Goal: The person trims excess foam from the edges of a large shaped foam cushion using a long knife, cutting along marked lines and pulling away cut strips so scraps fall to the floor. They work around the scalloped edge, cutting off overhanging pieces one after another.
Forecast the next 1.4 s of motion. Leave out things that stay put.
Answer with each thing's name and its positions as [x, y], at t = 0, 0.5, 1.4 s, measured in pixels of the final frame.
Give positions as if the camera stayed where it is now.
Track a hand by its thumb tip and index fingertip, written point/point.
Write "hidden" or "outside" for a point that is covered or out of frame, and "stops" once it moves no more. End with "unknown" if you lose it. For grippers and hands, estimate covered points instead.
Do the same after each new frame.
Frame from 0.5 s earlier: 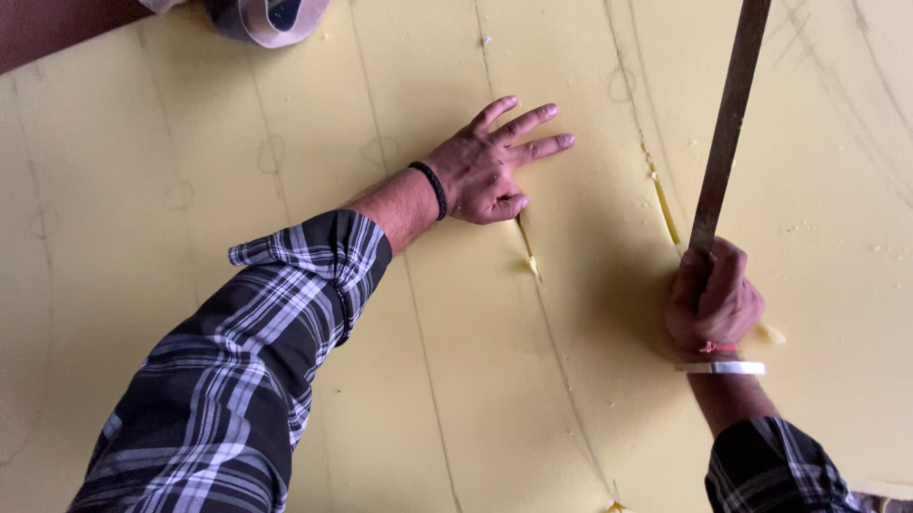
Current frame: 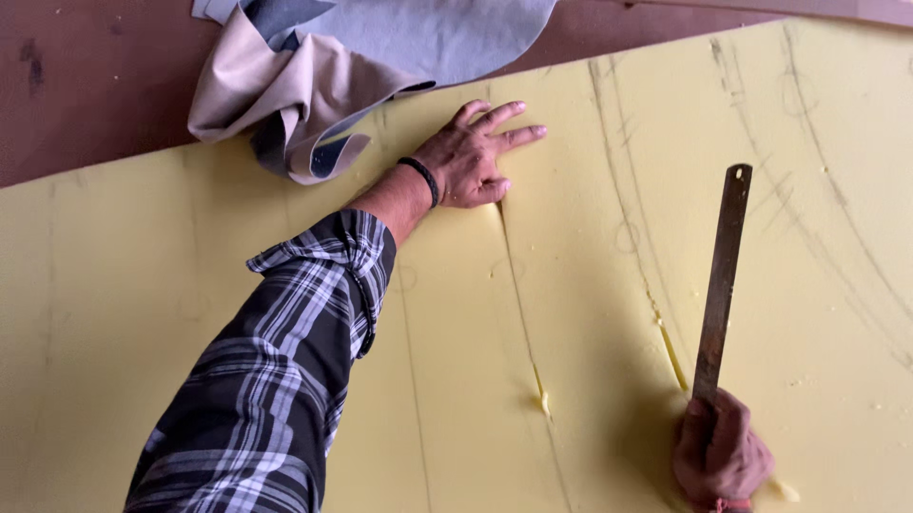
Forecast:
long flat metal blade: [722, 285] [722, 297] [698, 267]
left hand: [502, 189]/[482, 186] [489, 91]/[469, 112] [538, 386]/[531, 375]
right hand: [698, 399]/[711, 395] [700, 407]/[716, 402] [683, 362]/[696, 366]

